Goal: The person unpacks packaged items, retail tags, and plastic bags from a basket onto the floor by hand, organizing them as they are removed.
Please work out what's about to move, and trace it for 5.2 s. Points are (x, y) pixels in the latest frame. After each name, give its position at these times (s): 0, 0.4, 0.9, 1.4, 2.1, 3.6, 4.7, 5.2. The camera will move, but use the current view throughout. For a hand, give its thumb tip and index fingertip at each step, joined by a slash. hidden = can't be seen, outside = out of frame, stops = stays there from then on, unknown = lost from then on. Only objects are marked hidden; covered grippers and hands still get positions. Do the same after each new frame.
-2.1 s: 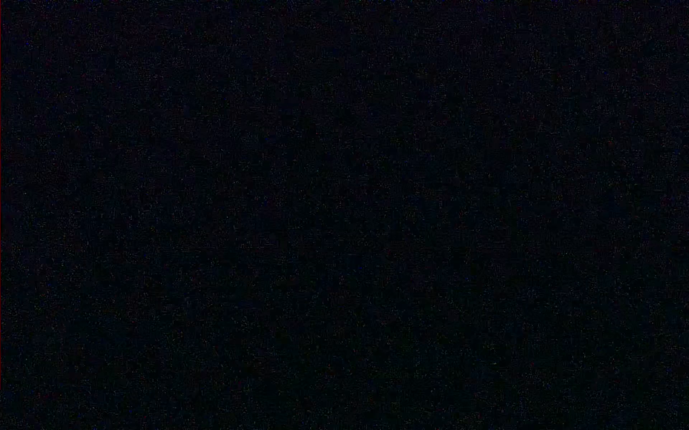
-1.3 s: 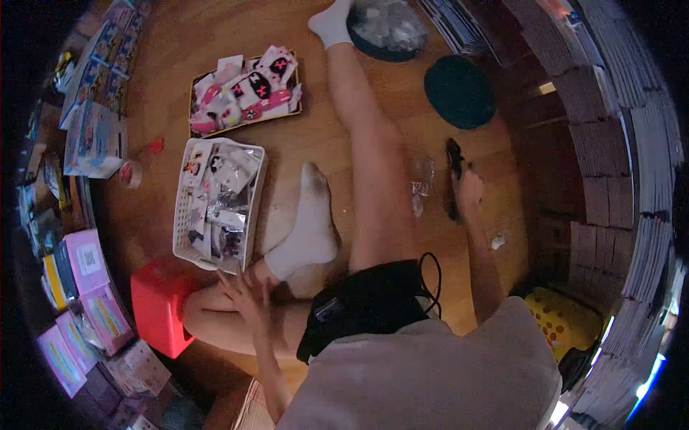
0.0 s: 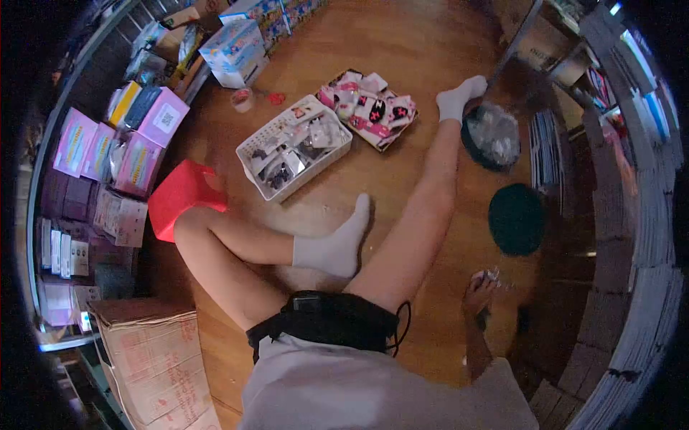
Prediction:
dark grey cloth: hidden hidden hidden (491, 132) (398, 172) (410, 167) (404, 167) (403, 169)
left hand: (273, 336)/(262, 332) (263, 349)/(267, 343) (315, 365)/(296, 375) (265, 321)/(251, 327) (289, 206)/(266, 191) (130, 368)/(123, 369) (110, 367)/(103, 367) (107, 366)/(100, 368)
right hand: (475, 281)/(487, 276) (487, 276)/(496, 272) (501, 257)/(509, 253) (489, 130)/(494, 124) (391, 136)/(394, 138) (427, 140)/(429, 139) (400, 125)/(402, 125) (399, 125)/(400, 126)

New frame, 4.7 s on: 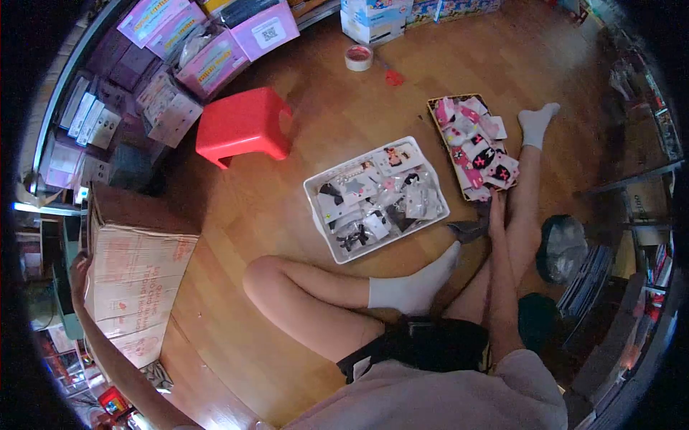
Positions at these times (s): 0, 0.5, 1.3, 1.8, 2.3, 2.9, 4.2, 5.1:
white perforated plastic basket: (376, 199) (376, 199) (376, 199) (375, 196) (386, 225) (363, 209) (381, 214) (378, 202)
wire basket of pink packaged items: (474, 146) (474, 148) (475, 147) (481, 150) (481, 150) (476, 143) (476, 110) (476, 110)
dark grey cloth: (470, 226) (469, 227) (467, 227) (481, 253) (424, 235) (458, 218) (457, 236) (461, 239)
pile of white plastic packets: (377, 202) (377, 202) (377, 202) (378, 200) (385, 228) (367, 213) (414, 255) (413, 257)
left hand: (87, 259)/(80, 255) (84, 260)/(76, 256) (128, 258)/(115, 255) (334, 232)/(317, 219) (327, 244)/(321, 232) (316, 242)/(309, 230) (315, 243)/(300, 219) (310, 258)/(288, 246)
right hand: (493, 188)/(493, 186) (492, 189)/(490, 186) (492, 188)/(488, 189) (469, 207)/(474, 193) (417, 245)/(416, 215) (473, 178)/(468, 182) (447, 208)/(450, 205) (463, 207)/(470, 195)

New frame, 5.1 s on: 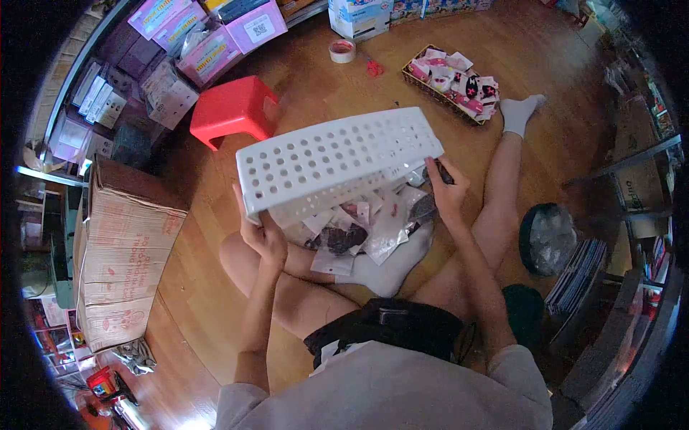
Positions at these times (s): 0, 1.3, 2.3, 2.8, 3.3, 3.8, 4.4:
white perforated plastic basket: (339, 163) (250, 174) (367, 218) (358, 204) (333, 183) (350, 200) (354, 205)
dark grey cloth: (428, 202) (419, 213) (392, 170) (304, 205) (336, 209) (329, 188) (364, 160)
pile of white plastic packets: (375, 220) (420, 179) (443, 165) stops
left hand: (262, 207)/(241, 192) (203, 225)/(199, 218) (297, 245)/(299, 230) (293, 245)/(283, 232) (273, 214)/(267, 214) (267, 229)/(278, 216) (273, 230)/(290, 218)
right hand: (427, 166)/(436, 155) (373, 204)/(364, 194) (384, 202)/(395, 174) (298, 222)/(297, 200) (331, 236)/(325, 222) (323, 225)/(317, 213) (369, 191)/(368, 183)

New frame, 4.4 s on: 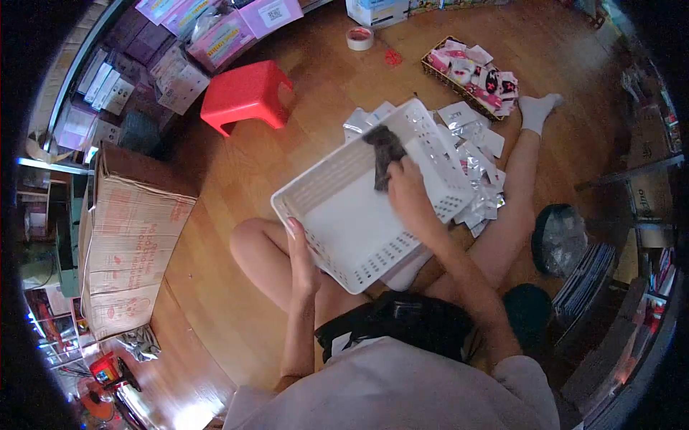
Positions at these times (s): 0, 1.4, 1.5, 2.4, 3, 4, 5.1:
white perforated plastic basket: (371, 197) (373, 191) (376, 199) (322, 178) (325, 183) (322, 213) (224, 210)
dark grey cloth: (384, 153) (342, 200) (341, 196) (331, 221) (306, 245) (364, 223) (380, 261)
left hand: (290, 222)/(306, 209) (332, 222)/(314, 192) (333, 234)/(311, 199) (293, 253)/(264, 227) (317, 256)/(262, 224) (293, 269)/(254, 221) (222, 262)/(182, 249)
right hand: (389, 184)/(387, 176) (340, 213)/(333, 190) (342, 204)/(344, 180) (337, 238)/(322, 214) (310, 260)/(296, 233) (369, 231)/(359, 216) (374, 250)/(366, 236)

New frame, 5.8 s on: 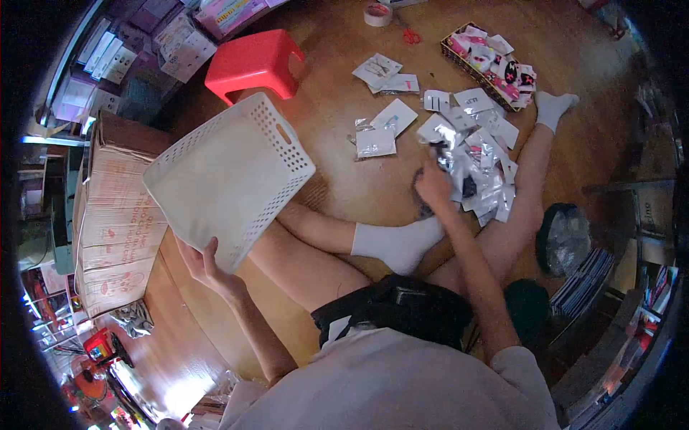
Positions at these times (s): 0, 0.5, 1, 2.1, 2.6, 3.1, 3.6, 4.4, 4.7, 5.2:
white perforated plastic basket: (229, 181) (242, 177) (326, 146) (359, 153) stops
dark grey cloth: (421, 193) (357, 166) (441, 172) (314, 151) (388, 151) (428, 210) (451, 254) (359, 176) (337, 174) (395, 190)
white packet of gold hair clips: (377, 71) (377, 71) (377, 71) (377, 71) (377, 71) (377, 71) (381, 75) (347, 144) (328, 146) (369, 168)
white plastic packet: (444, 140) (454, 185) stops
packaged black bow clip: (444, 148) (437, 161) (437, 161) (437, 161) (437, 161) (437, 161) (437, 161) hidden hidden hidden
white plastic packet: (375, 142) (386, 134) (465, 128) (445, 136) stops
white card packet: (395, 116) (395, 116) (431, 106) (429, 101) stops
left hand: (213, 243)/(181, 223) (217, 232)/(193, 213) (283, 191)/(285, 189) (297, 161)/(294, 152) (304, 162)/(297, 146) (322, 131)/(305, 111) (375, 83)/(365, 79) (329, 196)/(346, 172) (321, 202)/(342, 177) (370, 220)/(366, 180)
right hand: (422, 174)/(426, 152) (360, 153)/(356, 132) (444, 147)/(449, 134) (321, 152)/(317, 145) (393, 156)/(384, 147) (431, 211)/(421, 194) (460, 252)/(444, 244) (353, 208)/(341, 167) (353, 193)/(332, 150) (370, 199)/(382, 168)

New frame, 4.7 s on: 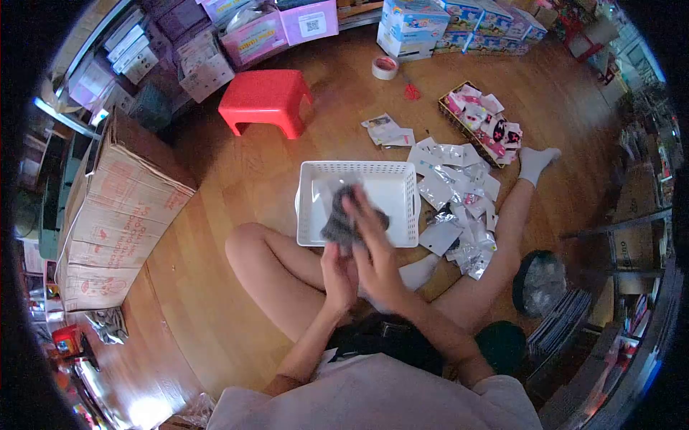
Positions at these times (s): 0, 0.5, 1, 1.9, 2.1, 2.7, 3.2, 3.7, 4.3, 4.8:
white perforated plastic basket: (357, 203) (357, 203) (350, 199) (202, 265) (208, 268) stops
dark grey cloth: (350, 220) (393, 237) (466, 253) (439, 238) (424, 234) (412, 234) (363, 260) (363, 245) (408, 251) (392, 252)
white packet of gold hair clips: (339, 193) (374, 217) (439, 244) (407, 243) (389, 247) (368, 260) (334, 249) (353, 271) (384, 287) (375, 291)
left hand: (329, 242)/(347, 222) (372, 261)/(371, 227) (291, 200)/(286, 197) (190, 306)/(185, 305) (190, 274)/(179, 273) (345, 246)/(360, 228) (317, 244)/(349, 217) (337, 235)/(350, 212) (376, 271)/(392, 265) (372, 282)/(386, 279)
right hand: (360, 238)/(349, 200) (372, 244)/(383, 218) (455, 245)/(455, 237) (423, 241)/(423, 234) (406, 240)/(405, 232) (408, 258)/(411, 227) (349, 296)/(338, 259) (365, 248)/(371, 210) (421, 249)/(414, 244) (438, 229)/(437, 226)

